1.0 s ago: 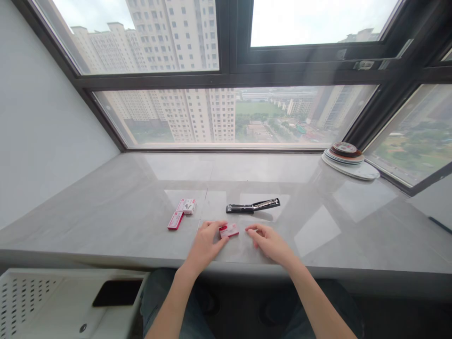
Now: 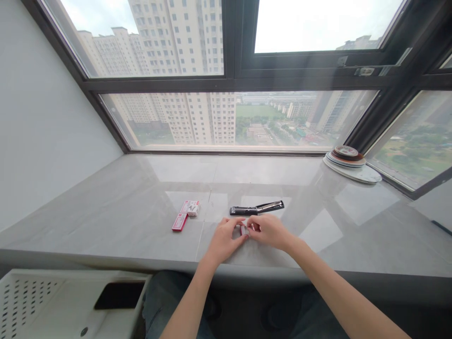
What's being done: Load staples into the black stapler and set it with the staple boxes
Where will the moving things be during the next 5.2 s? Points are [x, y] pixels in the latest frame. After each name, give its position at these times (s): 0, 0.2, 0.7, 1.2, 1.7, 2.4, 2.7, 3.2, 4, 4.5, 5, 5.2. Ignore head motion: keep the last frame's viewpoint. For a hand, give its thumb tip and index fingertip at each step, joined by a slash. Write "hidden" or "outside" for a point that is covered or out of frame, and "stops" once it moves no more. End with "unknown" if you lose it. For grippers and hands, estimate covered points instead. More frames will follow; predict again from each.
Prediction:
black stapler: [256, 209] [256, 209] [256, 209] [262, 218] [261, 219] [263, 219] [250, 219] [268, 216] [259, 226] stops
red and white staple box: [246, 229] [254, 228] [257, 230] [258, 233] [258, 233] [258, 233] [258, 233] [263, 235] [249, 233] [249, 233] hidden hidden
red and white staple box: [179, 221] [179, 221] [179, 221] [179, 221] [179, 221] [179, 221] [179, 221] [179, 221] [179, 221] [203, 231] [249, 233] [251, 233]
left hand: [247, 236]/[248, 220] [248, 235]/[245, 215] [243, 221]/[243, 218] [244, 229]/[241, 221] [243, 229]/[241, 222] [244, 229]/[241, 222] [244, 230]/[241, 222] [248, 239]/[267, 233] [233, 231]/[232, 215] [207, 240]/[204, 222] [255, 245]/[255, 225] [259, 251]/[257, 226]
right hand: [253, 231]/[252, 231] [266, 230]/[265, 228] [260, 236]/[258, 226] [252, 223]/[250, 221] [248, 223]/[248, 219] [282, 214]/[278, 210] [251, 220]/[253, 216] [265, 212]/[268, 209] [271, 219]/[268, 216] [268, 222]/[265, 220] [263, 225]/[260, 223] [262, 225]/[261, 223]

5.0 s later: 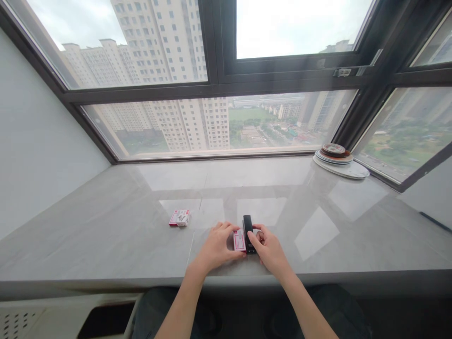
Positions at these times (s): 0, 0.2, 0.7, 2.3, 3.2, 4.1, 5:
black stapler: [249, 234] [249, 232] [248, 231] [248, 233] [312, 218] [325, 220] [325, 220]
red and white staple box: [174, 218] [174, 218] [172, 219] [238, 238] [308, 225] [315, 224] [315, 224]
small white patterned box: [183, 218] [183, 218] [183, 218] [234, 218] [299, 209] [306, 210] [306, 210]
left hand: [245, 255]/[244, 232] [250, 260]/[247, 233] [173, 223]/[175, 210] [231, 214]/[233, 216] [302, 210]/[298, 209] [236, 237]/[238, 224] [231, 239]/[233, 223]
right hand: [252, 232]/[251, 230] [252, 232]/[251, 229] [251, 231]/[252, 228] [243, 254]/[243, 232] [310, 238]/[307, 231] [256, 239]/[254, 220] [251, 238]/[252, 220]

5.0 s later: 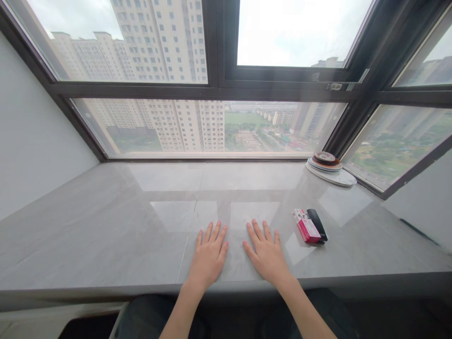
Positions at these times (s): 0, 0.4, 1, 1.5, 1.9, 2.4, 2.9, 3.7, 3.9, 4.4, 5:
black stapler: [318, 225] [318, 225] [318, 225] [318, 225] [318, 225] [318, 225] [318, 225] [318, 225] [318, 225] [300, 226] [250, 232]
red and white staple box: [309, 230] [309, 230] [309, 230] [309, 230] [309, 230] [309, 230] [309, 230] [309, 230] [309, 230] [292, 233] [218, 237]
small white patterned box: [299, 215] [299, 215] [299, 215] [299, 215] [299, 215] [299, 215] [299, 215] [299, 215] [299, 215] [283, 219] [221, 222]

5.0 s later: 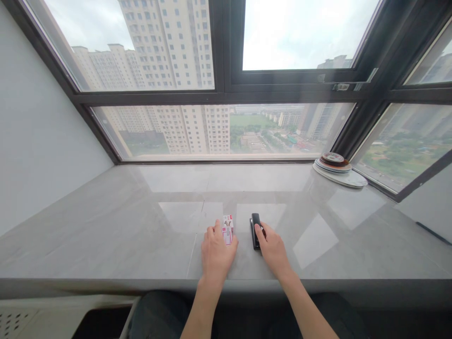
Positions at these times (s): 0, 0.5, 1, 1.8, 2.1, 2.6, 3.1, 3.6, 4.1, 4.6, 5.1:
black stapler: [256, 231] [266, 235] [265, 235] [248, 236] [243, 230] [256, 235] [255, 234] [256, 230] [257, 234] stops
red and white staple box: hidden [217, 244] [217, 244] [217, 244] [217, 244] [242, 254] [247, 253] [234, 253] [234, 254] [232, 253] [238, 254]
red and white staple box: [226, 234] [190, 221] [183, 241] [178, 244] stops
small white patterned box: [228, 221] [227, 210] stops
left hand: [232, 236]/[220, 220] [195, 220]/[188, 218] [195, 242]/[191, 234] [246, 261]/[249, 244] [238, 263]/[240, 240] [234, 262]/[236, 251] [232, 261]/[235, 249] stops
right hand: [258, 226]/[254, 228] [269, 231]/[266, 229] [263, 233]/[265, 229] [253, 238]/[245, 228] [245, 226]/[244, 224] [263, 243]/[261, 256] [258, 241]/[257, 242] [238, 236]/[238, 236] [239, 237]/[239, 239] [232, 237]/[232, 240] [247, 255]/[245, 257]

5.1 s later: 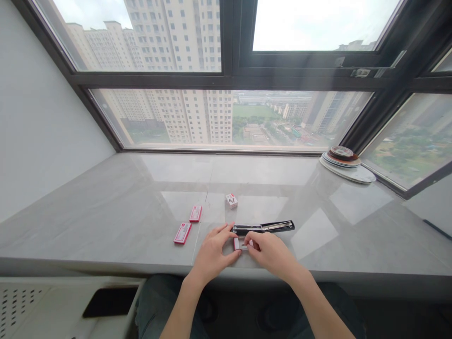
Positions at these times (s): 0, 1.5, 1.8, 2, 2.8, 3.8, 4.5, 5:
black stapler: [263, 228] [245, 224] [246, 223] [246, 223] [262, 227] [195, 218] stops
red and white staple box: [242, 244] [255, 243] [206, 238] [193, 234] hidden hidden [185, 226] [185, 226]
small white patterned box: [232, 200] [232, 200] [232, 200] [232, 200] [233, 201] [188, 207] stops
left hand: [238, 251]/[239, 238] [254, 250]/[254, 245] [212, 237]/[208, 236] [196, 232]/[191, 232] [239, 211]/[238, 198] [187, 218]/[192, 206] [237, 231]/[239, 216] [245, 236]/[243, 217]
right hand: [253, 246]/[250, 248] [244, 226]/[247, 223] [246, 225]/[250, 222] [246, 225]/[250, 222] [263, 222]/[260, 220] [196, 215]/[192, 210] [265, 233]/[263, 217] unknown

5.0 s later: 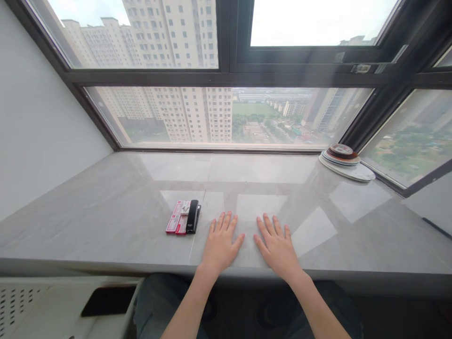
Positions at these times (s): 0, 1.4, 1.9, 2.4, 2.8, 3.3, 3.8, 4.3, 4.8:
black stapler: [193, 217] [193, 217] [193, 217] [193, 217] [193, 217] [193, 217] [193, 217] [207, 215] [241, 210]
left hand: [242, 235]/[240, 216] [242, 235]/[239, 217] [242, 236]/[240, 217] [244, 240]/[240, 217] [245, 241]/[240, 217] [243, 241]/[240, 218] [243, 243]/[240, 221] [235, 245]/[240, 237] [241, 235]/[244, 220]

